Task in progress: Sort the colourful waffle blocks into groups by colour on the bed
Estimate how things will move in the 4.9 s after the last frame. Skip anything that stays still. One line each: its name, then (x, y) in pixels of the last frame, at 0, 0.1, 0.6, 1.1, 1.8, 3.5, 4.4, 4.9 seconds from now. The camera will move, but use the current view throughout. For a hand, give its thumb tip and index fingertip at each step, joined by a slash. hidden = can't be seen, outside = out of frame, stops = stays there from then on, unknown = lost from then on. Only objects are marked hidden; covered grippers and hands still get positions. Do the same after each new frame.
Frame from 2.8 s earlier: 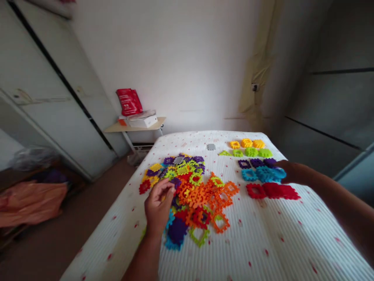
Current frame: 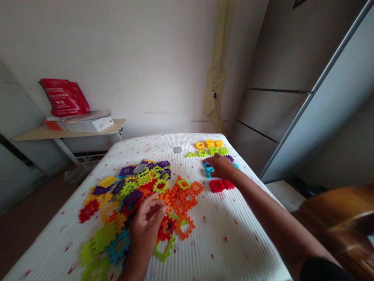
purple block with blue centre: (132, 199) (132, 199) (132, 199) (132, 199) (152, 195) (217, 158) stops
left hand: (165, 206)/(157, 196) (164, 206)/(157, 196) (149, 204)/(145, 197) (123, 211)/(122, 204) (146, 204)/(143, 195) (160, 202)/(161, 193) (117, 195)/(121, 190) (152, 167)/(155, 167)
right hand: (213, 172)/(204, 164) (217, 172)/(208, 164) (215, 174)/(207, 168) (197, 188)/(191, 185) (186, 202)/(180, 196) (223, 162)/(215, 157) (217, 148)/(214, 148) (186, 196)/(188, 197)

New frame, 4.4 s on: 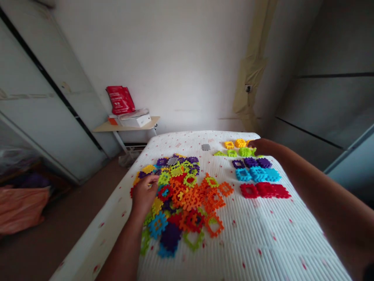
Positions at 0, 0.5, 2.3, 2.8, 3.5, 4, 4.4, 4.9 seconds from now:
purple square waffle block: hidden hidden (193, 165) (192, 166) (194, 168) (201, 178) (213, 189) (212, 189)
purple block with orange centre: hidden hidden (190, 171) (190, 171) (191, 173) (188, 177) (181, 183) (179, 186)
left hand: (156, 182)/(159, 178) (183, 161)/(185, 162) (195, 159)/(192, 157) (191, 166)/(196, 161) (190, 173)/(190, 164) (186, 180)/(184, 170) (179, 185)/(175, 176) (177, 188)/(173, 180)
right hand: (250, 148)/(247, 149) (215, 194)/(216, 196) (215, 194)/(213, 195) (215, 194)/(214, 196) (213, 186)/(209, 178) (206, 180)/(203, 178) (214, 187)/(211, 180) (213, 199)/(208, 186)

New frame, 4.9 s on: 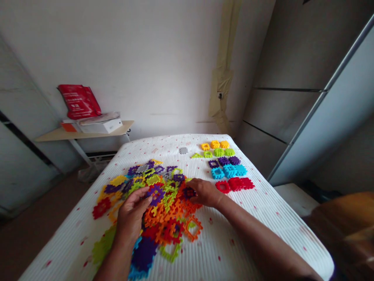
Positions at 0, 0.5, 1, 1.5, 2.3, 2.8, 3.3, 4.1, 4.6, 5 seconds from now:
purple square waffle block: (189, 192) (189, 192) (197, 172) (223, 159) (223, 159) (223, 161) (223, 161) hidden hidden hidden
purple block with orange centre: (155, 194) (155, 195) (153, 194) (154, 193) (155, 193) (157, 193) (162, 197) (223, 156) (224, 158) (222, 159)
left hand: (153, 197)/(148, 189) (153, 196)/(148, 188) (150, 196)/(146, 188) (150, 196)/(146, 188) (151, 196)/(146, 188) (155, 195)/(150, 187) (161, 195)/(152, 183) (158, 194)/(151, 184) stops
right hand: (191, 201)/(186, 189) (189, 201)/(182, 190) (201, 180)/(192, 167) (228, 160)/(219, 154) (228, 162)/(218, 156) (219, 158)/(210, 153) (166, 205)/(160, 193) (226, 159)/(220, 152) (227, 164)/(220, 156) (225, 165)/(219, 157)

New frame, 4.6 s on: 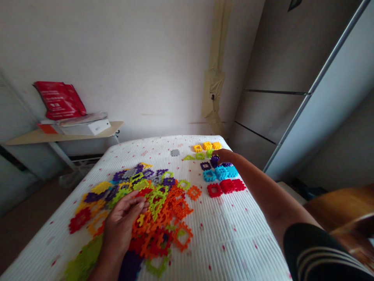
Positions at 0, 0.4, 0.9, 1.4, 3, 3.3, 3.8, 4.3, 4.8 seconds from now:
purple square frame block: (169, 182) (169, 182) (169, 182) (168, 182) (204, 165) stops
left hand: (142, 203)/(136, 192) (141, 202)/(136, 193) (140, 202)/(135, 194) (125, 206)/(125, 200) (121, 204)/(122, 199) (148, 191)/(152, 188) (167, 184)/(169, 180) (160, 178)/(163, 178) (157, 171)/(158, 163)
right hand: (219, 166)/(212, 158) (217, 167)/(210, 159) (218, 163)/(211, 157) (173, 186)/(167, 176) (209, 171)/(202, 165) (209, 166)/(200, 159) (189, 193)/(184, 188) (189, 199)/(188, 199) (183, 181)/(177, 174)

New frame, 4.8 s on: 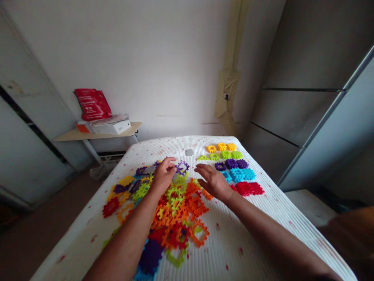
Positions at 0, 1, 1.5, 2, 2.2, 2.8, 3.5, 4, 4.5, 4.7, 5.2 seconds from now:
purple square frame block: (182, 168) (220, 163) stops
purple triangle block: (177, 170) (177, 170) (177, 170) (177, 170) (177, 170) (181, 168) (193, 175) (210, 158) (204, 167) stops
left hand: (176, 169)/(176, 161) (168, 184)/(164, 173) (163, 184)/(159, 175) (171, 172)/(174, 170) (175, 170)/(174, 170) (176, 171)/(177, 171) (193, 177)/(193, 175) (146, 178)/(145, 175) (111, 197)/(112, 194) (114, 197)/(116, 193) (133, 193)/(136, 191)
right hand: (200, 180)/(194, 173) (225, 166)/(218, 159) (224, 169)/(217, 162) (224, 167)/(216, 159) (217, 167)/(209, 160) (200, 196)/(200, 195) (197, 179)/(192, 173) (214, 161)/(211, 154) (205, 170)/(205, 165) (204, 170)/(205, 168) (201, 175)/(197, 168)

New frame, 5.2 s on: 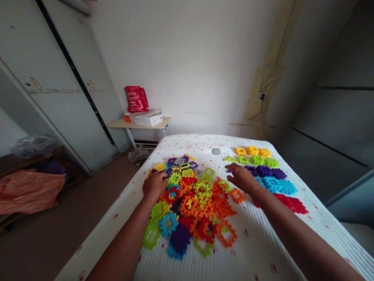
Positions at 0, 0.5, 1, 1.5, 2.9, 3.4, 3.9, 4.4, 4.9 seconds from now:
purple square frame block: hidden hidden (208, 181) hidden (214, 182) (244, 165) (249, 168) stops
left hand: (166, 179)/(168, 177) (167, 176)/(168, 173) (188, 182)/(190, 185) (213, 182)/(204, 179) (211, 185)/(209, 165) (205, 182)/(200, 164) (186, 177)/(181, 167) (176, 173)/(173, 166) (171, 161)/(171, 157)
right hand: (230, 176)/(225, 168) (228, 188)/(222, 184) (223, 186)/(215, 180) (229, 187)/(223, 186) (218, 191)/(211, 177) (244, 172)/(241, 163) (253, 174)/(247, 167) (255, 175)/(249, 168) (231, 184)/(224, 177)

